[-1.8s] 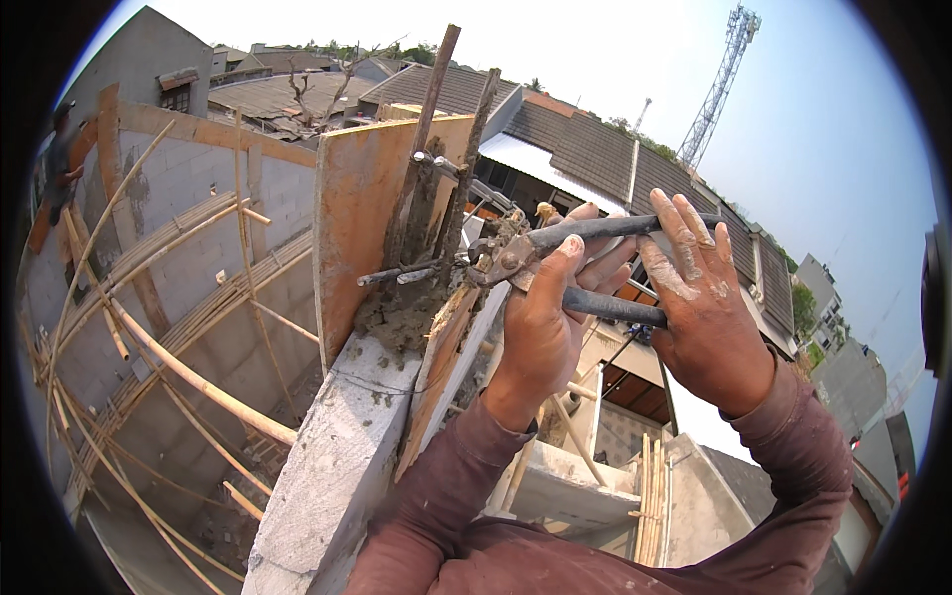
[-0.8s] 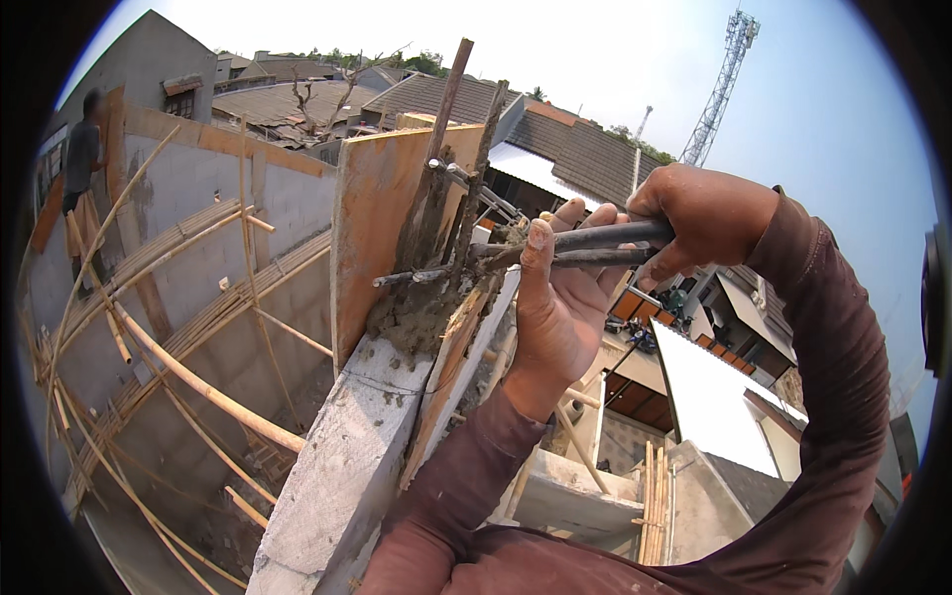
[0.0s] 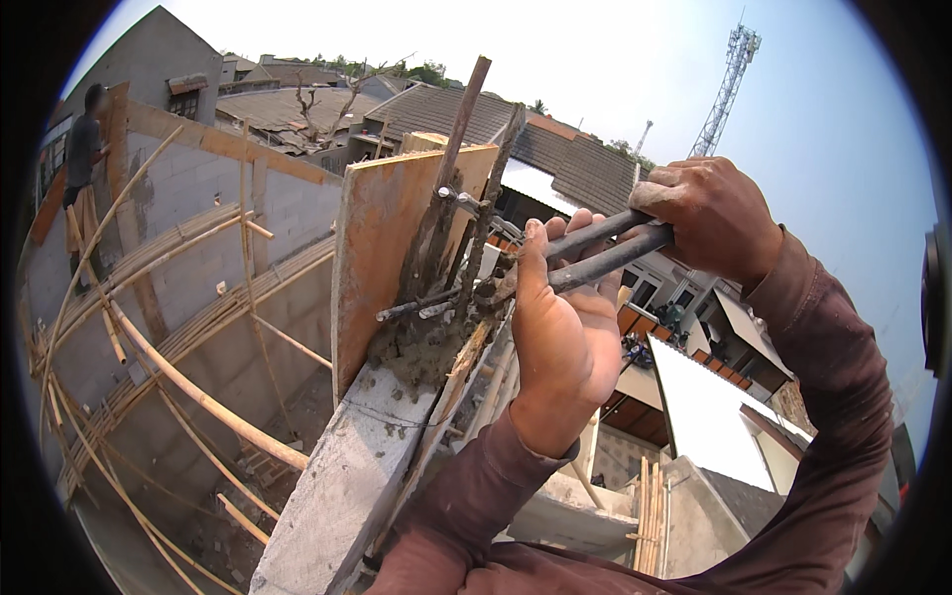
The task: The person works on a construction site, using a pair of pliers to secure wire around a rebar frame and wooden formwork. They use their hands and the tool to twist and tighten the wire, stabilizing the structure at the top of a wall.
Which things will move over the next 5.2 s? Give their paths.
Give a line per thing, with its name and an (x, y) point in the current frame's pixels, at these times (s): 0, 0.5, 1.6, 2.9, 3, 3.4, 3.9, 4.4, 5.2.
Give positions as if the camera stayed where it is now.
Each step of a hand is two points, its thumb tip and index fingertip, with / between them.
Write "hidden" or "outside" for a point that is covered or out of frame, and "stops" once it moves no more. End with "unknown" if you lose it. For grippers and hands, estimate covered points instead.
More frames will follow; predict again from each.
dark metal pincer pliers: (577, 256) (584, 269) (581, 301) (599, 288) (595, 294) (591, 296) (596, 280) (598, 269) (576, 244)
left hand: (530, 228)/(560, 224) (517, 226)/(563, 231) (513, 266)/(564, 238) (559, 257)/(585, 233) (553, 262)/(568, 239) (552, 269)/(586, 255) (540, 256)/(588, 245) (550, 226)/(570, 233) (544, 234)/(560, 223)
right hand: (640, 229)/(650, 212) (641, 274)/(667, 273) (644, 266)/(685, 268) (671, 297)/(678, 268) (665, 307)/(675, 288) (679, 296)/(684, 283) (693, 327)/(686, 292) (665, 267)/(670, 219) (631, 254)/(648, 244)

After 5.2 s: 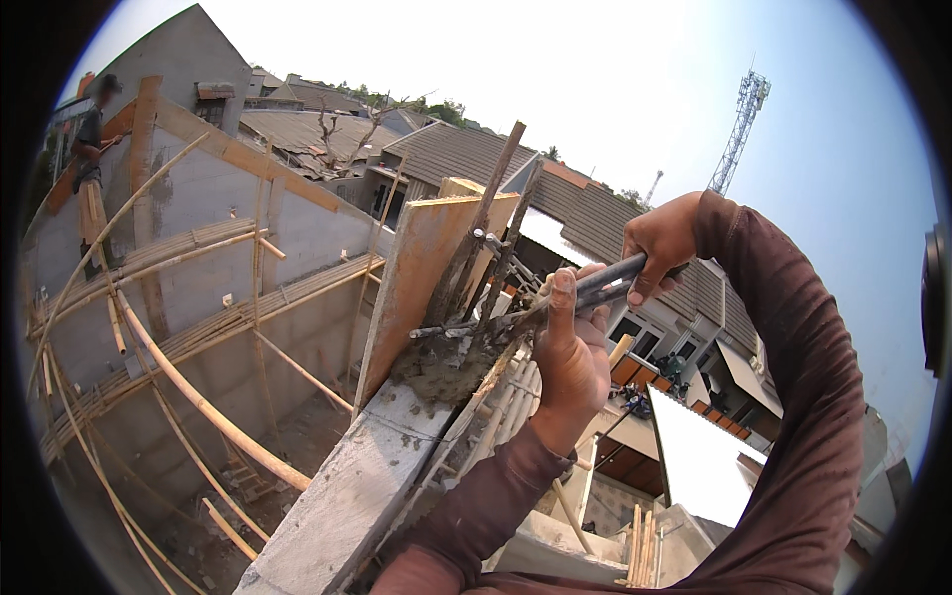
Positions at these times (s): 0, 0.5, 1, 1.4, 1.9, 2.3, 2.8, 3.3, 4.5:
dark metal pincer pliers: (583, 290) (585, 300) (577, 311) (588, 320) (594, 314) (587, 311) (581, 303) (583, 293) (569, 288)
left hand: (556, 279)/(570, 271) (566, 276)/(581, 274) (553, 279)/(570, 276) (576, 294)/(591, 286) (564, 290)/(584, 288) (563, 282)/(573, 287) (551, 279)/(572, 279) (554, 288)/(576, 285) (543, 283)/(572, 281)
right hand: (631, 300)/(648, 292) (636, 282)/(633, 253) (616, 295)/(625, 284) (632, 320)/(642, 305) (654, 343)/(672, 351) (650, 319)/(649, 279) (636, 286)/(659, 271) (643, 300)/(660, 295) (610, 263)/(609, 239)

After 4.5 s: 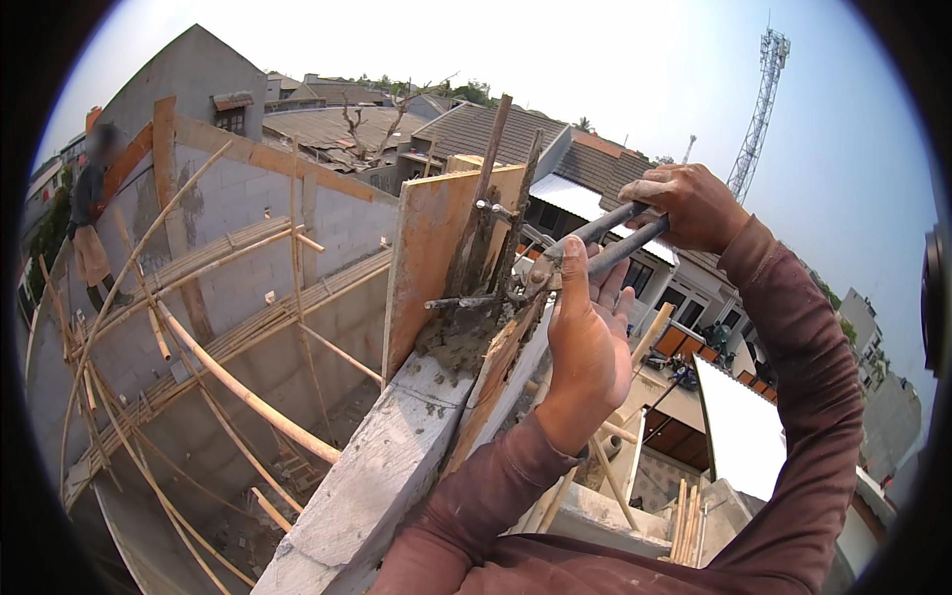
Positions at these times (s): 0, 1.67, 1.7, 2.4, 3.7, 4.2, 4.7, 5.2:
dark metal pincer pliers: (592, 251) (560, 411) (557, 413) outside (517, 569) (516, 575) (522, 582) outside
left hand: (560, 246)/(594, 244) (519, 359)/(475, 315) (519, 354)/(485, 315) (513, 500)/(508, 500) (490, 545)/(486, 536) (498, 546)/(496, 538) (491, 567)/(478, 570) (509, 539)/(500, 546)
right hand: (633, 225)/(630, 200) (550, 440)/(543, 438) (546, 442)/(540, 440) outside (506, 573)/(501, 573) (506, 578)/(500, 579) (508, 584)/(506, 582) outside

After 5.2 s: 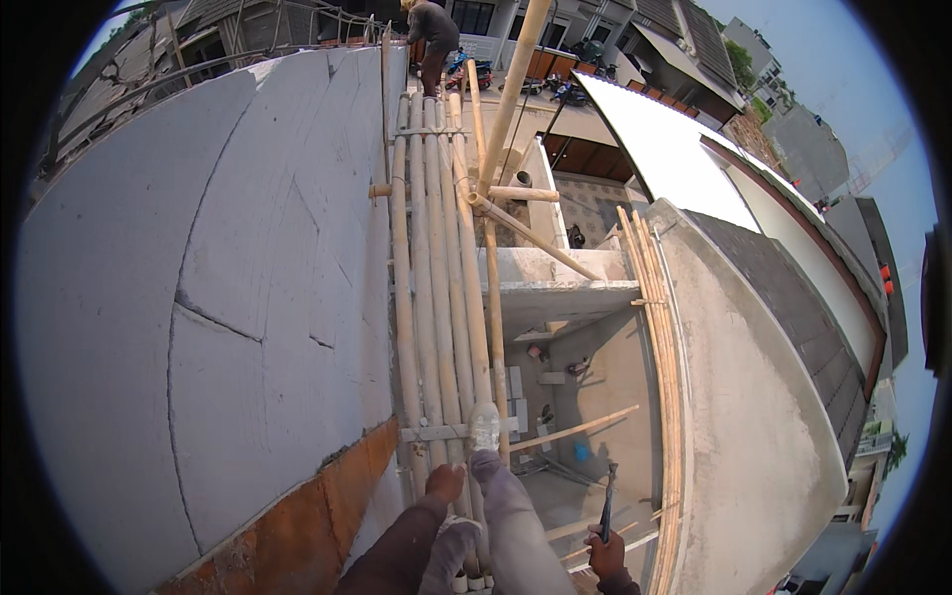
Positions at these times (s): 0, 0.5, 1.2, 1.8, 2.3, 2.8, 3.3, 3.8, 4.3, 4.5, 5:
dark metal pincer pliers: (607, 506) (596, 432) (571, 318) (540, 155) outside outside outside (559, 13) outside stops
thin length of tie wire: hidden hidden (374, 166) (384, 114) (403, 65) (433, 25) (441, 26) (451, 14) outside outside outside
left hand: (463, 465)/(459, 471) (420, 407)/(421, 415) (380, 158)/(389, 178) (383, 107)/(392, 122) (395, 56)/(397, 73) (426, 15)/(426, 30) (431, 15)/(431, 31) (444, 2)/(441, 16) outside outside outside
right hand: (593, 535)/(589, 529) (541, 484)/(543, 482) (568, 335)/(572, 352) (546, 167)/(549, 180) outside outside outside (553, 17)/(560, 11) outside outside outside

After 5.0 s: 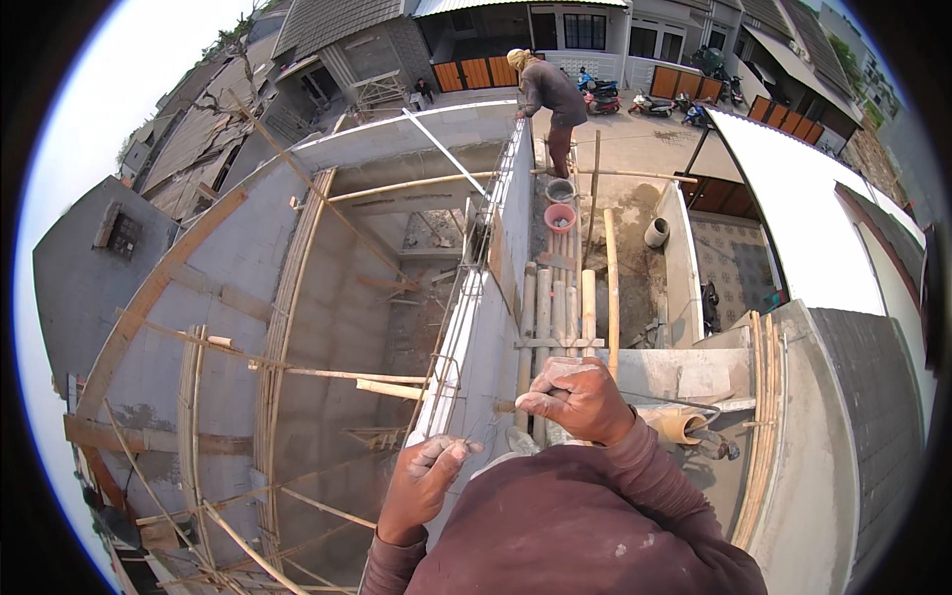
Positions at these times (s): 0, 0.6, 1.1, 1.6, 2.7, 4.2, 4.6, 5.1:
thin length of tie wire: (495, 431) (428, 459) (380, 454) (356, 594) hidden outside outside (519, 592)
left hand: (460, 445)/(473, 457) (361, 484)/(385, 482) (341, 570)/(347, 557) (406, 585)/(379, 585) (380, 570)/(360, 568) outside/(496, 590) outside/(558, 594) (548, 587)/(547, 576)
right hand: (522, 406)/(538, 399) (458, 359)/(504, 322) (463, 184)/(448, 199) (349, 581)/(346, 580) (318, 549)/(339, 544) (282, 423)/(293, 442) (346, 527)/(351, 522) (334, 513)/(351, 508)

